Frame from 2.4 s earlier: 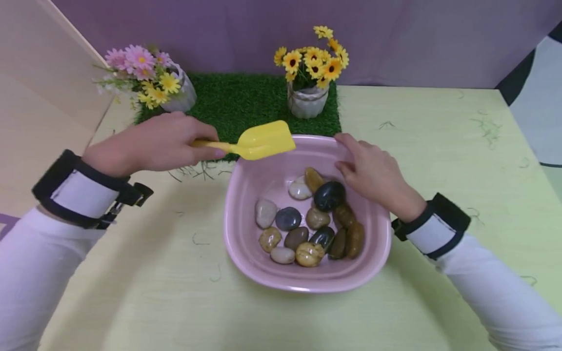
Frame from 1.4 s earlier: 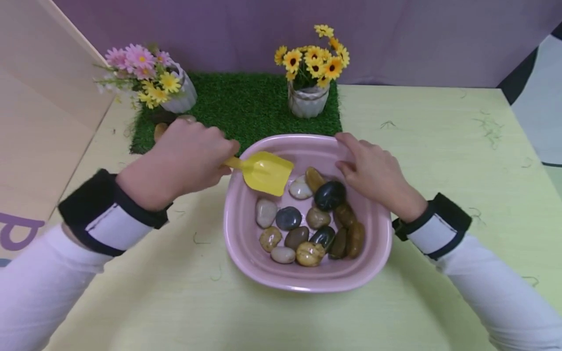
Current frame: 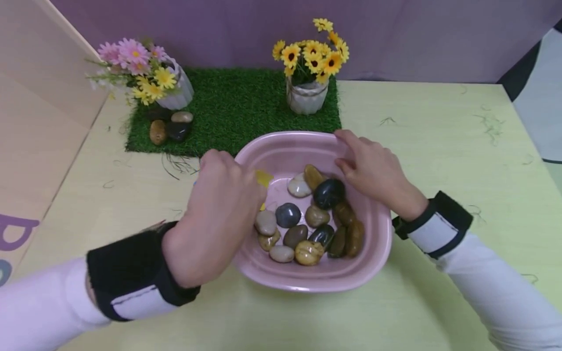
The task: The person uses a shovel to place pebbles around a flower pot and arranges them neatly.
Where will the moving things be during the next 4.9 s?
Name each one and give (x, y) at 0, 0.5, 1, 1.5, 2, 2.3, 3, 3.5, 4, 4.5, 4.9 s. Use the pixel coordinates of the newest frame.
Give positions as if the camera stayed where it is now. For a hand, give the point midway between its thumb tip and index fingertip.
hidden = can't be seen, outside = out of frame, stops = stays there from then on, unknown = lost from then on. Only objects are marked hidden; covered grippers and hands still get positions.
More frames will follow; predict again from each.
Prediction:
yellow toy shovel: (262, 179) (257, 189) (262, 195) (259, 205) (258, 200) (264, 198) (266, 198) (277, 202) (287, 204) (291, 204) (293, 198)
flat dark blue-gray pebble: (288, 214) (288, 214) (295, 213) (296, 213) (299, 212) (303, 211) (305, 209) (313, 209) (322, 204) stops
round tan pebble: (317, 215) (317, 215) (317, 215) (317, 215) (320, 214) (320, 214) (320, 214) (325, 213) (329, 218) (329, 218) (332, 221)
light gray oval pebble: (265, 222) (266, 222) (274, 212) (276, 212) (282, 212) (288, 204) (290, 204) (301, 207) (308, 207) stops
white veined pebble: (299, 186) (299, 186) (299, 186) (299, 186) (299, 186) (299, 186) (301, 184) (308, 185) (310, 181) (308, 181) (303, 185)
left hand: (231, 194) (222, 207) (234, 213) (232, 199) (234, 185) (241, 195) (244, 193) (259, 202) (271, 204) (272, 203) (276, 198)

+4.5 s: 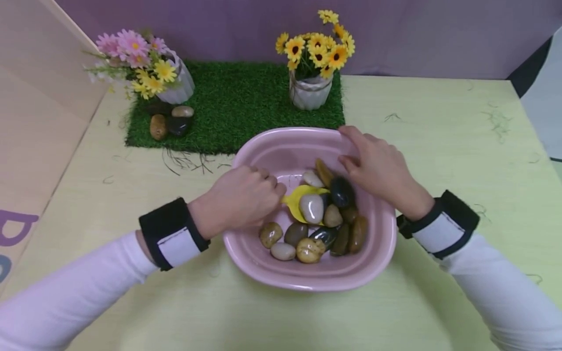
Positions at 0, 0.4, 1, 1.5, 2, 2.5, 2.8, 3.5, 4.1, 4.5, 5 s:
yellow toy shovel: (293, 202) (296, 196) (297, 198) (295, 207) (297, 214) (301, 207) (301, 207) (310, 209) (315, 210) (312, 218) (315, 216)
flat dark blue-gray pebble: (327, 202) (329, 203) (321, 204) (319, 215) (321, 224) (322, 217) (322, 215) (328, 215) (331, 215) (328, 223) (331, 221)
round tan pebble: (332, 216) (335, 220) (335, 219) (340, 216) (341, 219) (343, 217) (344, 216) (352, 223) (354, 224) (353, 231) (357, 231)
light gray oval pebble: (312, 208) (311, 208) (312, 222) (319, 236) (318, 248) (314, 239) (315, 237) (305, 231) (310, 220) stops
white veined pebble: (312, 178) (308, 182) (300, 187) (291, 194) (296, 198) stops
left hand: (274, 201) (278, 196) (274, 197) (270, 206) (275, 214) (280, 206) (281, 205) (287, 208) (294, 208) (289, 216) (288, 215)

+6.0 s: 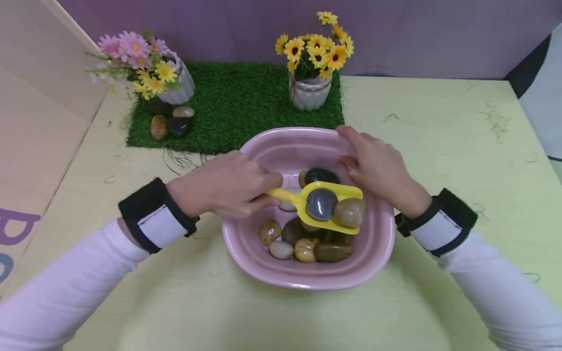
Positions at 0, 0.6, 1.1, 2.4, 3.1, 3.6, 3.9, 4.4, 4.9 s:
yellow toy shovel: (305, 201) (295, 181) (279, 166) (242, 124) (224, 116) (212, 126) (208, 129) (200, 131) (198, 133)
flat dark blue-gray pebble: (321, 204) (310, 182) (296, 166) (255, 120) (234, 110) (221, 120) (216, 123) (207, 127) (206, 126)
round tan pebble: (350, 212) (339, 187) (323, 166) (278, 110) (253, 98) (236, 107) (231, 110) (218, 112) (212, 110)
left hand: (271, 201) (261, 184) (249, 172) (215, 139) (203, 135) (196, 144) (193, 148) (188, 154) (190, 153)

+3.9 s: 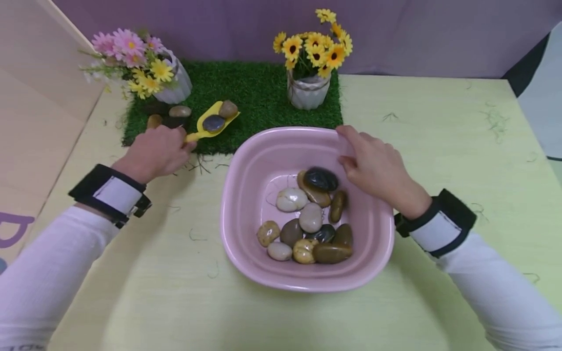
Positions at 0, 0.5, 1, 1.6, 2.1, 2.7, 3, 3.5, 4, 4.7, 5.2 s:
yellow toy shovel: (205, 129) (197, 131) (195, 133) (197, 129) (194, 126) (191, 122) (191, 121) (190, 120) (195, 119) (197, 111) (214, 105)
flat dark blue-gray pebble: (213, 123) (204, 126) (202, 126) (194, 125) (189, 125) hidden hidden hidden hidden (194, 128) (194, 128)
round tan pebble: (228, 109) (215, 112) (209, 109) (201, 108) (197, 106) hidden hidden hidden hidden hidden (199, 109)
left hand: (189, 148) (184, 154) (186, 153) (179, 154) (176, 149) (175, 147) (182, 142) (183, 137) (186, 134) (192, 132) (199, 134)

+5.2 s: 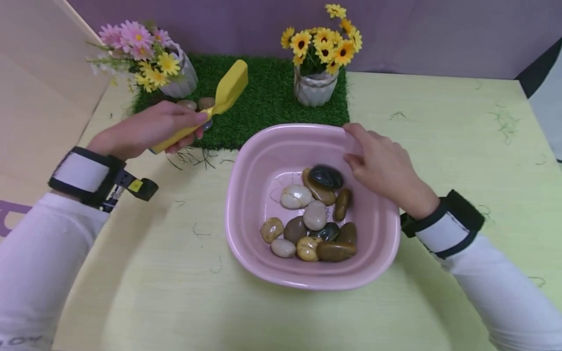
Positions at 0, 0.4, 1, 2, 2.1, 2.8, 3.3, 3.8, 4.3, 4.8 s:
yellow toy shovel: (221, 100) (235, 99) (253, 157) (263, 176) (259, 171) (275, 186) (281, 194) (297, 197) (303, 202) (302, 206)
light gray oval pebble: (314, 215) (314, 215) (314, 215) (314, 215) (314, 215) (316, 216) (327, 214) (337, 213) (336, 217) (338, 220)
white veined pebble: (296, 197) (296, 197) (296, 197) (296, 197) (296, 197) (301, 202) (310, 209) (322, 207) stops
left hand: (206, 129) (212, 131) (220, 155) (232, 162) (231, 158) (251, 177) (259, 191) (275, 198) (285, 204) (278, 207)

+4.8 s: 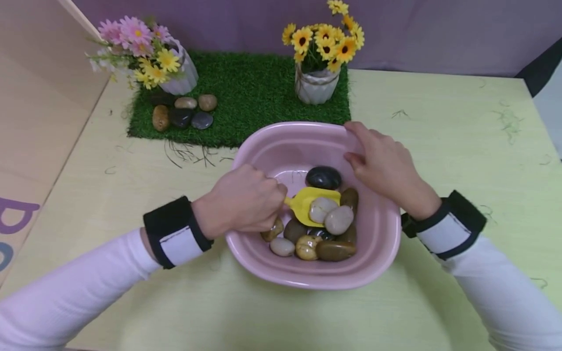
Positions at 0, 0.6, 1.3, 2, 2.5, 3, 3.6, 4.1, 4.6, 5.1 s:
yellow toy shovel: (302, 205) (301, 206) (303, 205) (314, 205) (314, 209) (315, 210) (316, 205) (308, 199) (291, 172) (276, 149)
light gray oval pebble: (338, 219) (341, 220) (341, 220) (348, 217) (348, 218) (355, 220) (361, 216) (352, 210) (335, 173) (317, 143)
white veined pebble: (322, 210) (322, 211) (324, 209) (332, 206) (332, 207) (334, 209) (335, 204) (323, 197) (304, 167) (288, 142)
left hand: (278, 206) (277, 207) (278, 204) (290, 204) (293, 208) (292, 209) (290, 208) (280, 199) (260, 176) (246, 155)

